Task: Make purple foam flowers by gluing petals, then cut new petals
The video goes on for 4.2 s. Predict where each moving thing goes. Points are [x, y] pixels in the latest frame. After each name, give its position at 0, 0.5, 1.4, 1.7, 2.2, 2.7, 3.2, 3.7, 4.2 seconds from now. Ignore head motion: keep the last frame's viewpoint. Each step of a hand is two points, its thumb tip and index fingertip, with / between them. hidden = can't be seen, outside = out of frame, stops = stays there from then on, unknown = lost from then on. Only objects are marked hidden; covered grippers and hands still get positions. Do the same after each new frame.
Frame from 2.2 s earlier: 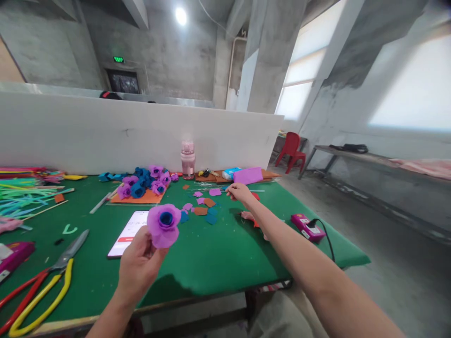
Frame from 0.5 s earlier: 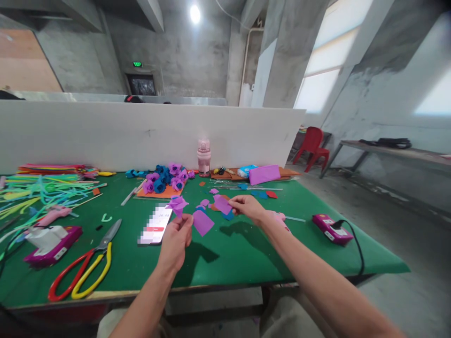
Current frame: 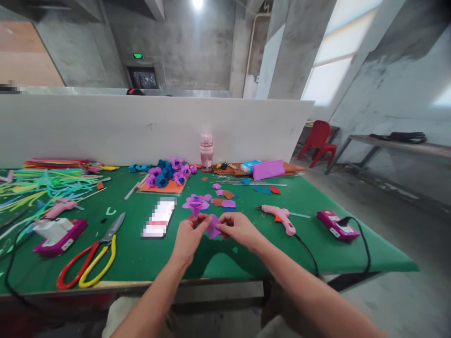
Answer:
purple foam flower with blue center: [197, 204] [213, 204] [218, 207] [216, 207] [216, 208] [217, 211] stops
purple foam petal: [213, 226] [228, 234] [222, 238] [219, 237] [218, 238] stops
pink hot glue gun: [280, 215] [280, 215] [272, 204] [261, 204] [251, 218] [241, 229] [235, 234] stops
left hand: [212, 218]/[210, 221] [224, 228]/[224, 229] [218, 232]/[218, 235] [214, 232]/[215, 234] [212, 234]/[214, 236] stops
right hand: [212, 226]/[217, 229] [240, 231]/[242, 235] [279, 213]/[280, 211] [264, 212]/[263, 215] [250, 222]/[249, 233] [245, 237]/[240, 241] [240, 241]/[233, 241] [239, 242]/[235, 246] [237, 242]/[237, 251]

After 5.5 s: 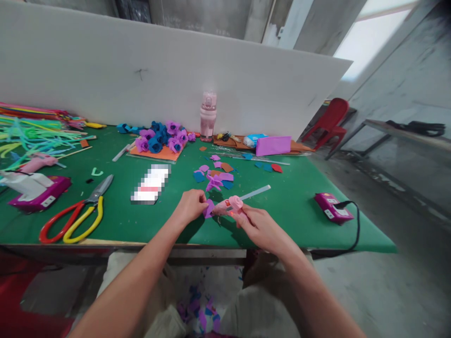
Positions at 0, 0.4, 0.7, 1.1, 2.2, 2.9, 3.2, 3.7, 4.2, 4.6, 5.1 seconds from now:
right hand: [234, 212]/[232, 220] [236, 211]/[234, 219] [237, 211]/[235, 219] [238, 209]/[236, 218] [233, 213]/[232, 219] [239, 210]/[239, 219] [240, 209]/[242, 222] [236, 211]/[238, 222] [238, 210]/[238, 218] [242, 209]/[244, 220] [234, 212]/[235, 223]

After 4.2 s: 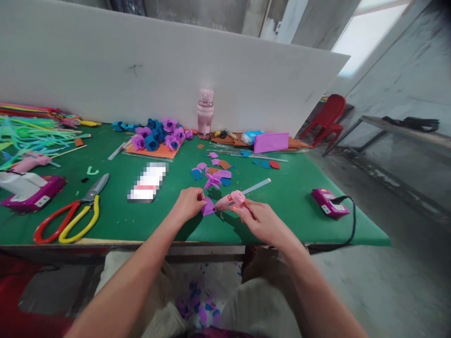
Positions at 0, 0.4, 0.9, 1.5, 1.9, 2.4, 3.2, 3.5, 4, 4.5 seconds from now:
purple foam flower with blue center: [213, 181] [213, 182] [213, 182] [205, 176] [204, 171] [234, 194] [218, 197] [220, 200] [221, 205] [209, 215]
purple foam petal: [209, 207] [209, 207] [206, 206] [207, 202] [210, 202] [226, 233] [236, 211] [244, 213] [256, 209] [256, 201]
pink hot glue gun: [233, 201] [236, 200] [229, 203] [248, 192] [266, 184] [277, 197] stops
left hand: [203, 203]/[204, 205] [202, 203]/[203, 205] [202, 203]/[203, 205] [208, 196]/[201, 196] [211, 195]/[200, 193] [234, 228]/[220, 222] [220, 223]/[211, 218] [222, 226]/[215, 223] [227, 228]/[224, 223] [209, 224]/[209, 214]
right hand: [235, 207]/[236, 215] [239, 206]/[242, 217] [231, 209]/[233, 219] [256, 193]/[249, 200] [268, 183]/[273, 194] [226, 223]/[222, 227] [241, 213]/[239, 220] [249, 213]/[244, 221] [264, 211]/[254, 215] [267, 207]/[255, 216]

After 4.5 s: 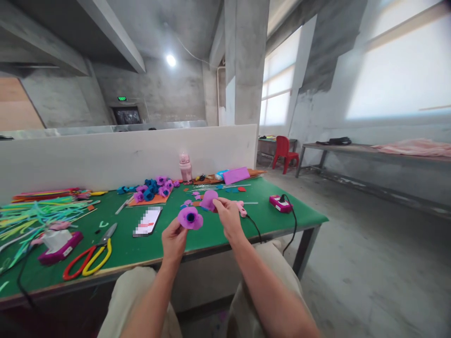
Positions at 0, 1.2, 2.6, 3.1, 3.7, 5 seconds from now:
purple foam flower with blue center: [190, 219] [202, 212] [202, 213] [204, 213] [203, 213] [202, 219]
purple foam petal: [209, 200] [210, 212] [210, 212] [210, 214] [210, 215] hidden
left hand: [190, 223]/[191, 219] [207, 229]/[204, 227] [204, 228]/[204, 229] [207, 230]/[205, 229] [206, 229]/[204, 228] [201, 229]/[202, 233]
right hand: [214, 201]/[212, 209] [214, 211]/[215, 222] [211, 211]/[211, 221] [211, 212]/[208, 219] [211, 212]/[210, 222] [206, 216]/[200, 217]

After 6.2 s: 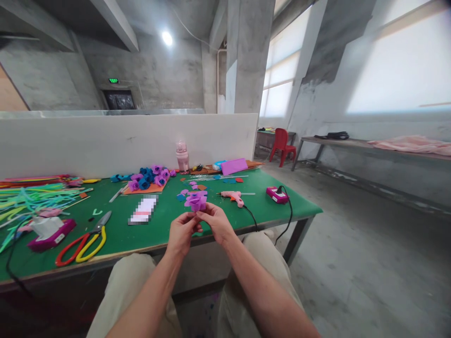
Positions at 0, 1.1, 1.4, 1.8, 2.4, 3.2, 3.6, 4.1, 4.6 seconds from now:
purple foam flower with blue center: [196, 202] [195, 203] [195, 203] [197, 200] [190, 202] [190, 205] [189, 204] [184, 202] [184, 201]
left hand: [202, 216]/[199, 216] [193, 212]/[192, 212] [193, 211]/[192, 211] [197, 214]/[198, 211] [196, 212]/[195, 210] [199, 214]/[197, 212] [198, 213]/[195, 210] [194, 211]/[191, 209] [192, 210]/[190, 209]
right hand: [196, 213]/[195, 207] [195, 214]/[195, 208] [196, 214]/[196, 208] [197, 212]/[198, 206] [198, 212]/[196, 208] [197, 213]/[192, 208] [198, 214]/[194, 205] [242, 186]/[239, 192] [238, 192]/[238, 192]

